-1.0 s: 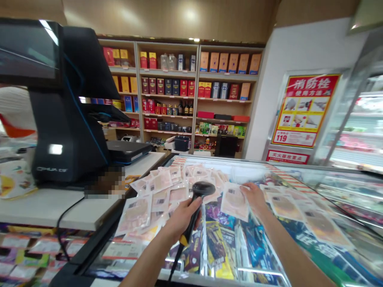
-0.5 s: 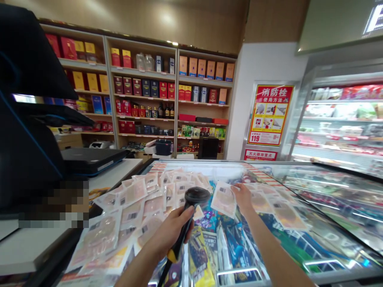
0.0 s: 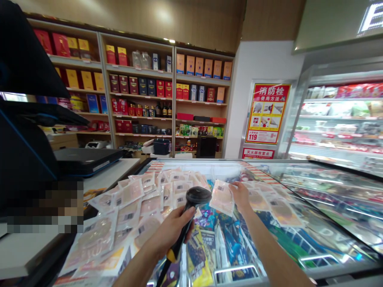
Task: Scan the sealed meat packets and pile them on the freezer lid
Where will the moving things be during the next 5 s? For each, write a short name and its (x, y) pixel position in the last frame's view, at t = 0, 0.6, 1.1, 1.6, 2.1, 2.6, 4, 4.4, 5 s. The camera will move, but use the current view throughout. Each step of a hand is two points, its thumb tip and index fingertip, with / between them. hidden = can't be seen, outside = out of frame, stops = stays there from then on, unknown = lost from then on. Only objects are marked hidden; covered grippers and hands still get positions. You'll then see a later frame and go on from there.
black and yellow barcode scanner: (189, 217) (193, 212) (192, 211) (188, 212) (162, 215) (169, 215) (184, 207) (190, 208) (167, 210)
sealed meat packet: (223, 197) (225, 198) (251, 201) (262, 207) (261, 211) stops
sealed meat packet: hidden hidden hidden hidden (186, 210) (203, 198) hidden (254, 189) (252, 192)
left hand: (196, 206)/(193, 220) (200, 206)/(197, 217) (200, 204)/(196, 215) (194, 204)/(191, 218) (168, 205)/(168, 219) (173, 205)/(173, 221) (189, 199)/(189, 215) (195, 198)/(194, 214) (173, 200)/(173, 213)
right hand: (231, 185)/(231, 185) (232, 185)/(232, 185) (253, 187)/(253, 187) (256, 188)/(256, 186) (189, 203)/(194, 198) (212, 192)/(212, 195) unknown

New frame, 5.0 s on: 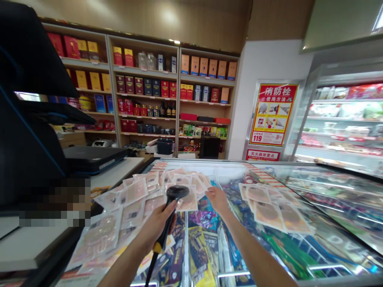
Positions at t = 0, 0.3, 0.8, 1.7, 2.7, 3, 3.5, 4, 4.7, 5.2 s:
black and yellow barcode scanner: (171, 210) (157, 212) (168, 214) (183, 209) (186, 210) (184, 209) (166, 210) (164, 212) (184, 210) (185, 208)
sealed meat packet: (188, 199) (186, 199) (204, 193) hidden (254, 193) (263, 196) (278, 198) (278, 198) (278, 198) hidden
sealed meat packet: hidden hidden hidden hidden hidden hidden (203, 184) (208, 186) (216, 188) (243, 185)
left hand: (177, 200)/(177, 214) (164, 202)/(162, 215) (173, 202)/(174, 216) (189, 200)/(188, 216) (191, 200)/(191, 218) (189, 200)/(188, 217) (172, 200)/(172, 213) (170, 202)/(171, 215) (190, 201)/(190, 214) (191, 198)/(190, 213)
right hand: (207, 192)/(207, 191) (194, 195)/(197, 191) (214, 189)/(213, 191) unknown

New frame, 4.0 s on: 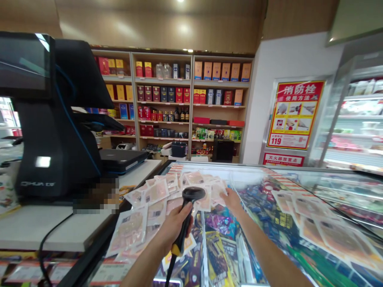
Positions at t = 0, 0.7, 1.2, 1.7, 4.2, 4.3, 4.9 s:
black and yellow barcode scanner: (187, 212) (207, 211) (207, 210) (205, 209) (208, 212) (207, 212) (193, 212)
sealed meat packet: (226, 190) (234, 192) (263, 191) (280, 196) hidden hidden hidden
sealed meat packet: hidden hidden hidden hidden (292, 207) (295, 211) (300, 221)
left hand: (193, 202)/(194, 216) (212, 204)/(212, 216) (212, 201)/(211, 215) (210, 200)/(210, 213) (213, 203)/(213, 220) (213, 203)/(213, 220) (198, 203)/(197, 218)

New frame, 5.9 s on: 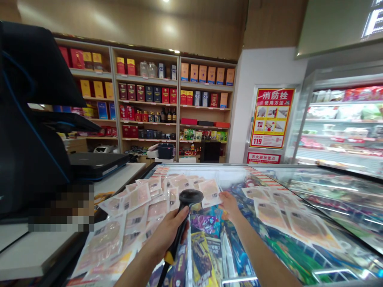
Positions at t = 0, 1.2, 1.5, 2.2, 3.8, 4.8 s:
black and yellow barcode scanner: (184, 216) (191, 214) (193, 213) (188, 212) (178, 202) (191, 203)
sealed meat packet: (210, 193) (215, 192) (216, 191) hidden (265, 195) hidden
sealed meat packet: hidden hidden hidden hidden (219, 188) (246, 187)
left hand: (189, 206)/(189, 221) (196, 205)/(197, 221) (197, 206)/(198, 218) (193, 203)/(193, 219) (181, 192)/(184, 203) (196, 194)/(195, 209)

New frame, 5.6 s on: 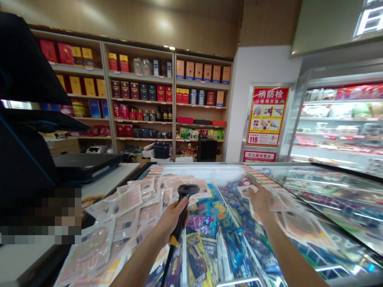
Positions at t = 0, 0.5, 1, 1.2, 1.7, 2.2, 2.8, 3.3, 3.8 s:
black and yellow barcode scanner: (183, 207) (172, 209) (182, 211) (186, 211) (182, 213) (167, 212) (150, 218) (133, 221) (150, 222)
sealed meat packet: (202, 189) (196, 189) (206, 188) (208, 190) (220, 187) (237, 192) (258, 199) stops
left hand: (187, 197)/(189, 210) (177, 199)/(177, 213) (188, 201)/(188, 220) (192, 201)/(191, 218) (186, 204)/(186, 221) (173, 202)/(172, 215) (155, 206)/(154, 219) (138, 210)/(141, 222) (155, 210)/(156, 223)
right hand: (251, 189)/(253, 185) (201, 195)/(208, 189) (215, 194)/(213, 190) (216, 195)/(215, 190) (226, 192)/(227, 188) unknown

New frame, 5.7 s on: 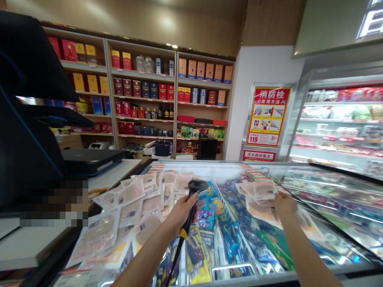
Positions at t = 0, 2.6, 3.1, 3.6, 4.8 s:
black and yellow barcode scanner: (192, 202) (180, 206) (193, 209) (195, 213) (174, 196)
sealed meat packet: hidden hidden (266, 197) (270, 204) (255, 196)
left hand: (197, 193)/(197, 206) (185, 199)/(184, 214) (198, 200)/(197, 217) (200, 204)/(199, 220) (175, 190)/(181, 199)

